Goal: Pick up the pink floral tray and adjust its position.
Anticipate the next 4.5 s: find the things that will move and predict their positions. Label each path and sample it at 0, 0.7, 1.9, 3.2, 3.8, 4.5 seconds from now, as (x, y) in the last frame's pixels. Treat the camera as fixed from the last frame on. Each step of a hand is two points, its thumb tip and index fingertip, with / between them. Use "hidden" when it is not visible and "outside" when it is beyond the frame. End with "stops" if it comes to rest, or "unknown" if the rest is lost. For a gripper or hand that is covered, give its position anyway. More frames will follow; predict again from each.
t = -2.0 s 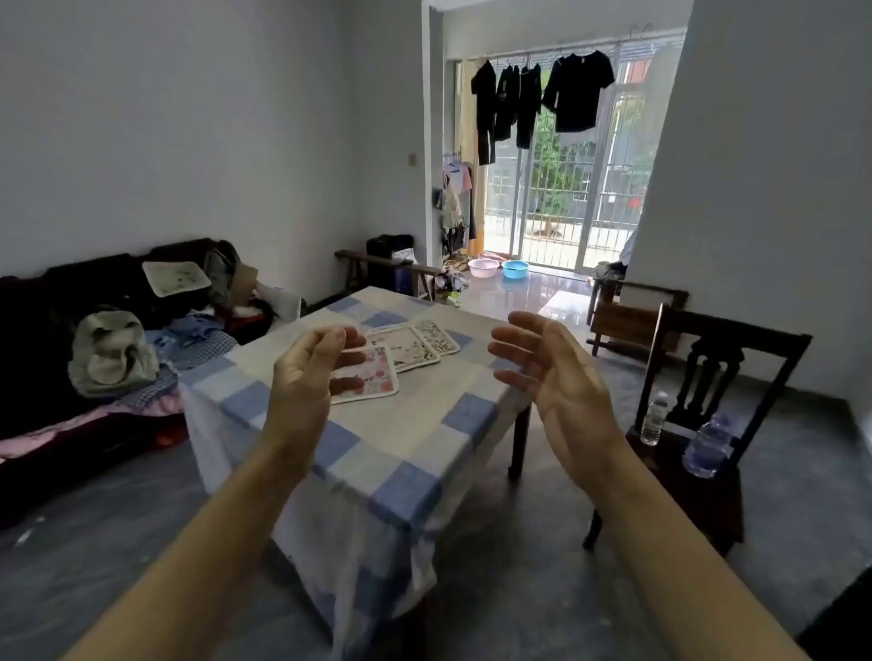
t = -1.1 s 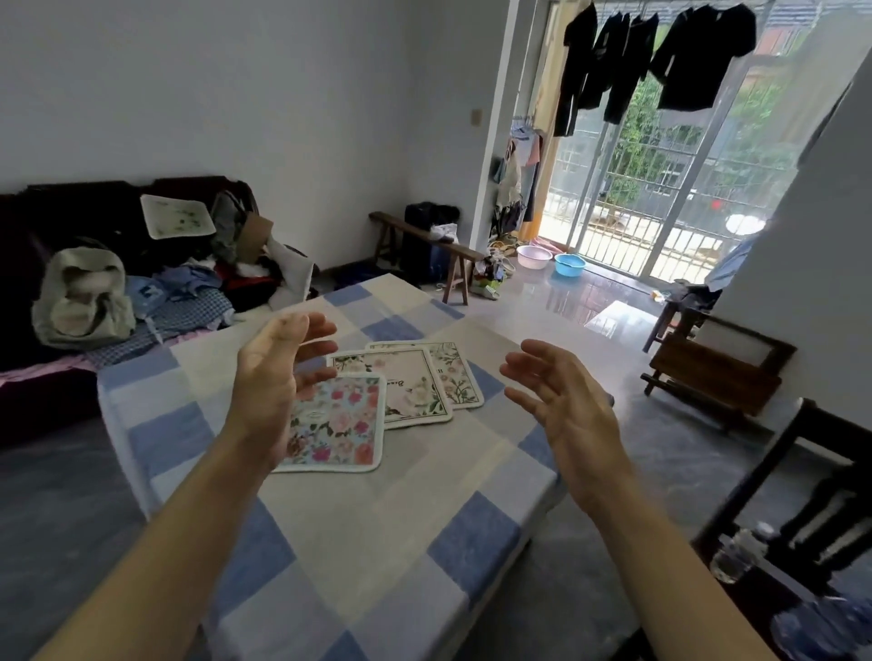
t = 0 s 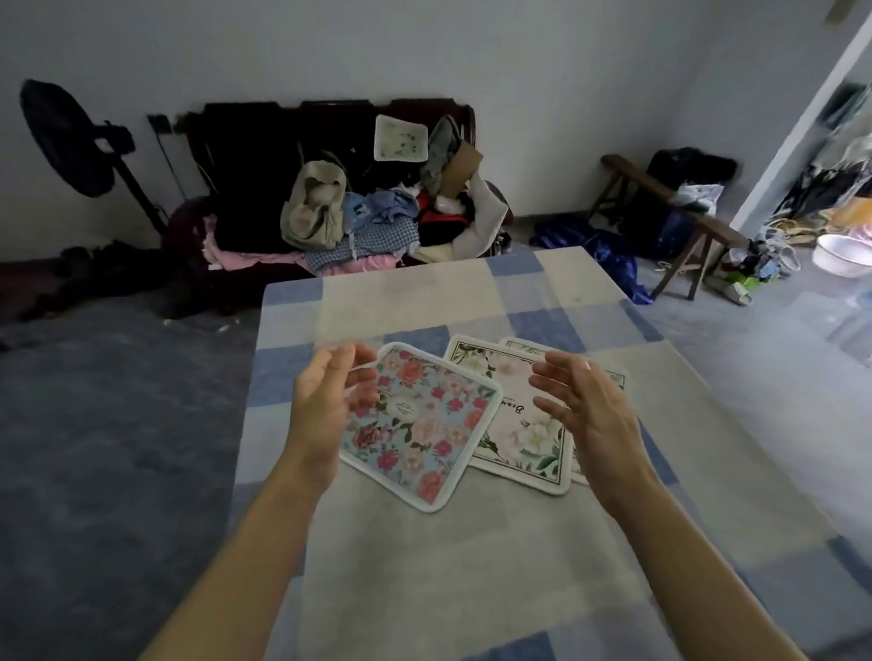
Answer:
pink floral tray with light blue background: (409, 420) (409, 420) (407, 409) (488, 433) (560, 547) (528, 612)
left hand: (349, 346)/(370, 356) (340, 329)/(352, 338) (347, 381)/(347, 379) (382, 411)/(384, 414) (450, 546)/(456, 548) (430, 644)/(435, 647)
right hand: (574, 361)/(542, 357) (508, 328)/(488, 332) (477, 430)/(477, 436) (607, 411)/(607, 417) (677, 501)/(678, 507) (624, 556)/(620, 554)

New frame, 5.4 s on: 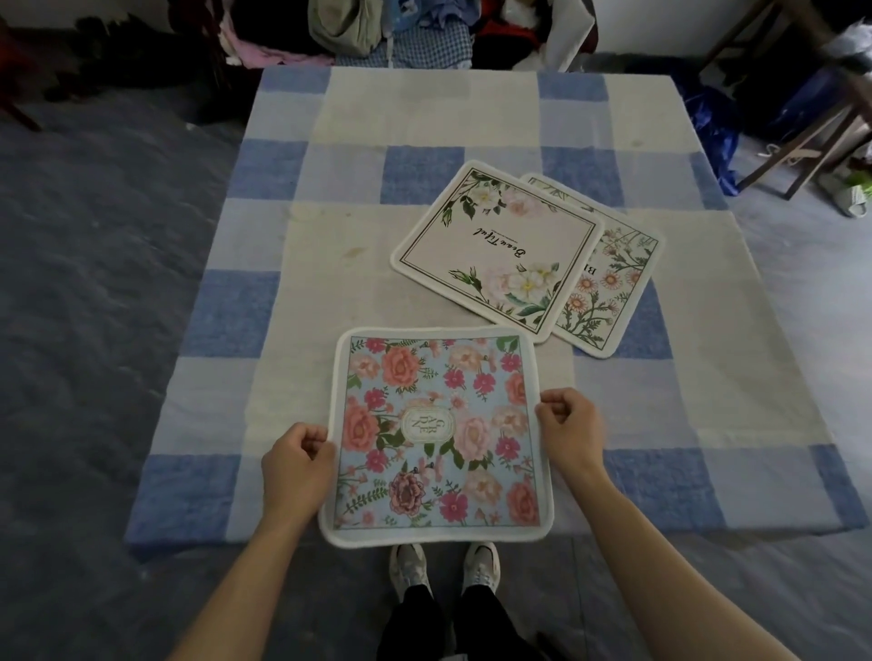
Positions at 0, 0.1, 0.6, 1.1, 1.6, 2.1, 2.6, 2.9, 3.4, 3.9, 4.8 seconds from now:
pink floral tray with light blue background: (432, 428) (430, 427) (427, 414) (429, 414) (429, 414) (429, 414) (425, 414) (425, 414) (422, 409) (427, 381) (481, 406)
left hand: (328, 444)/(334, 443) (327, 444)/(333, 442) (322, 426)/(326, 420) (348, 392)/(335, 379) (386, 330)/(387, 324) (416, 312)/(417, 310) (444, 327)/(446, 313) (436, 325)/(435, 313) (426, 313)/(415, 310) (360, 302)/(350, 307) (376, 385)/(370, 395)
right hand: (543, 405)/(539, 401) (541, 403)/(539, 400) (540, 402)/(540, 397) (552, 412)/(556, 405) (563, 395)/(569, 393) (522, 458)/(531, 461) (492, 504)/(490, 509) (478, 502)/(483, 520) (483, 505)/(471, 509) (536, 416)/(527, 419) (601, 367)/(591, 368)

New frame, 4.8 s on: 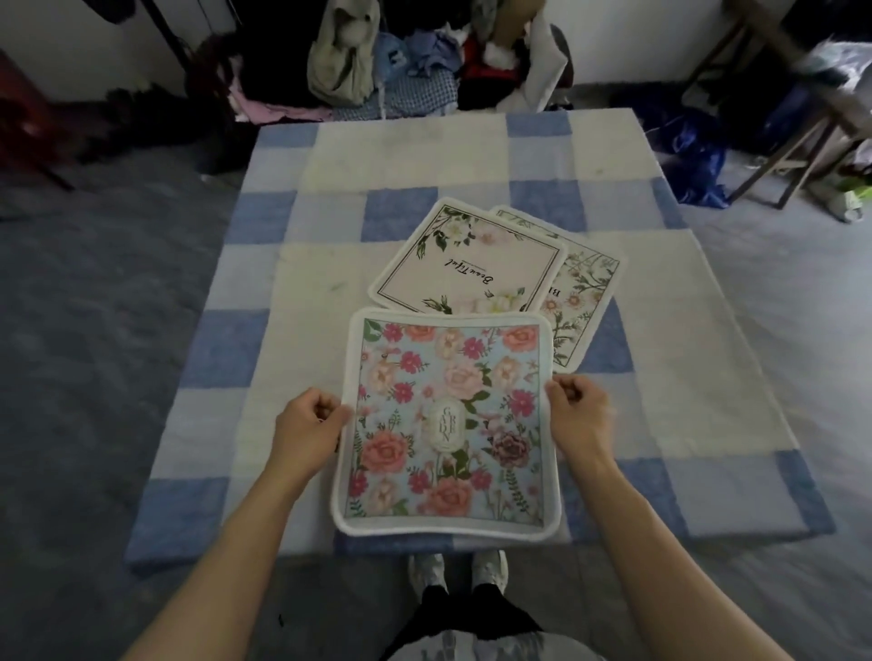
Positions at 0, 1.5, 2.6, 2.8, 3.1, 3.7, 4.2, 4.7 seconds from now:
pink floral tray with light blue background: (447, 424) (429, 466) (452, 438) stops
left hand: (345, 407)/(339, 416) (331, 453)/(330, 449) (354, 434)/(356, 430) (355, 438)/(355, 431) (354, 435)/(354, 428) (354, 436)/(356, 431) (359, 430)/(361, 425) (365, 398)/(365, 402)
right hand: (552, 382)/(543, 383) (524, 452)/(517, 454) (546, 430)/(543, 431) (546, 434)/(544, 431) (547, 435)/(547, 433) (548, 437)/(549, 433) (543, 432)/(535, 427) (543, 404)/(549, 398)

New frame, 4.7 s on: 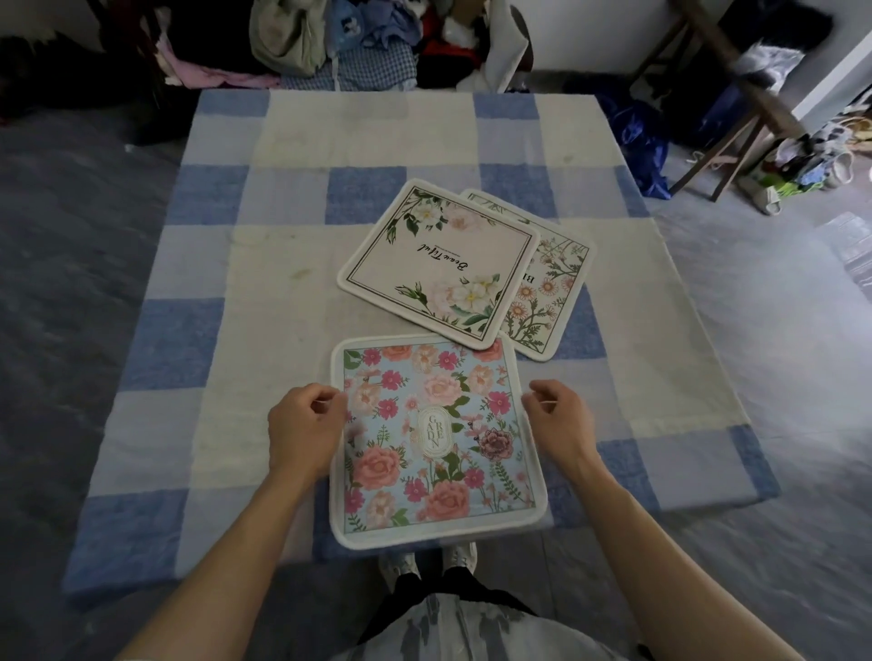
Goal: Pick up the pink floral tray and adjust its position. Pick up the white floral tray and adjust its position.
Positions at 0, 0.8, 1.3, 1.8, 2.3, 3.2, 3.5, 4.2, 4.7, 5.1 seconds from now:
left hand: (342, 394)/(342, 399) (498, 311)/(490, 319) (587, 289)/(565, 278) (692, 252)/(673, 248) (828, 211)/(814, 211) (618, 195)/(607, 197) (570, 195)/(567, 194) (548, 212)/(539, 224) (449, 261)/(440, 269) (424, 301)/(408, 315)
right hand: (526, 393)/(530, 386) (639, 305)/(634, 294) (718, 285)/(712, 265) (801, 238)/(795, 221) outside (660, 100)/(643, 101) (574, 85)/(568, 83) (504, 122)/(488, 131) (462, 173)/(460, 180) (463, 200)/(457, 194)

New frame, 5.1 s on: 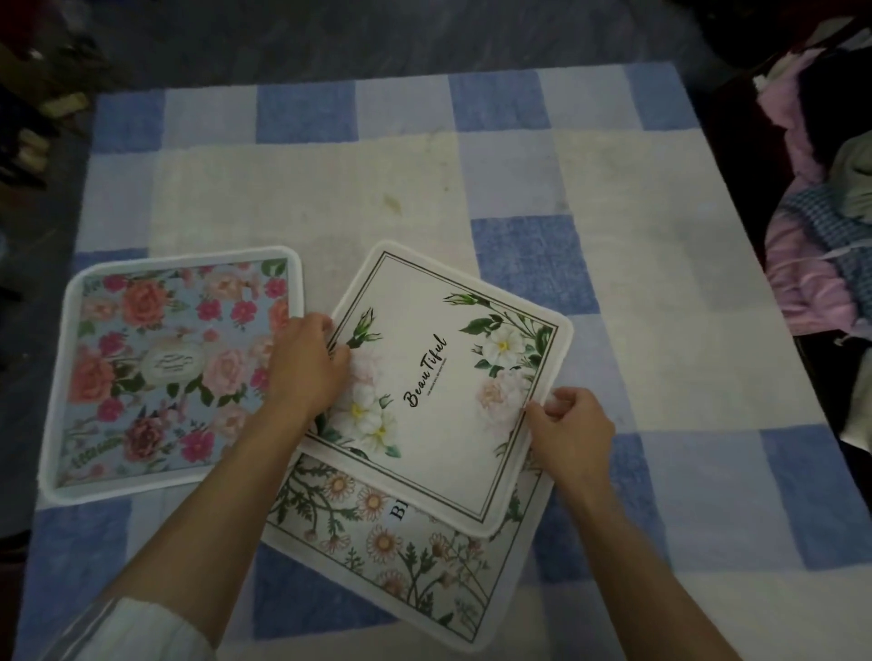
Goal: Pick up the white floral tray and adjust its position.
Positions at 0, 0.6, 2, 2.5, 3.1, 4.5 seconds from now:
white floral tray with cursive lettering: (426, 373) (432, 386) outside outside outside (839, 305)
left hand: (342, 342)/(328, 325) (320, 348)/(321, 344) outside outside outside outside
right hand: (534, 399)/(553, 391) (554, 403)/(558, 415) outside outside outside (848, 156)/(856, 156)

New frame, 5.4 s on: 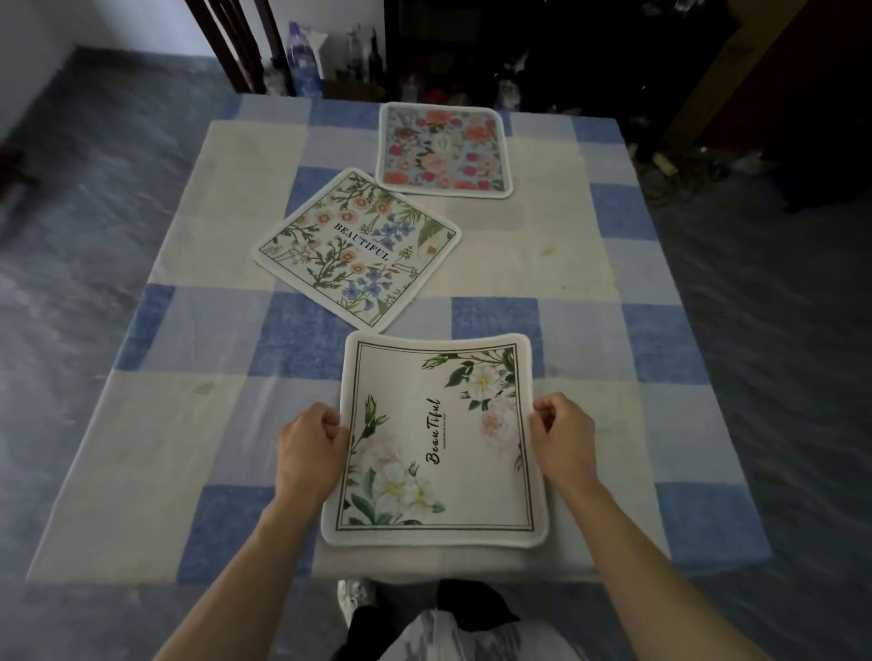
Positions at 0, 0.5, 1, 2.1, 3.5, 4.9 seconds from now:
left hand: (340, 428)/(340, 428) (329, 439)/(320, 423) (337, 463)/(325, 453) (396, 522)/(377, 539) (324, 445)/(329, 446) (352, 450)/(339, 424)
right hand: (538, 414)/(535, 410) (518, 419)/(524, 401) (480, 385)/(475, 363) (451, 363)/(445, 347) (496, 373)/(493, 370) (505, 459)/(517, 441)

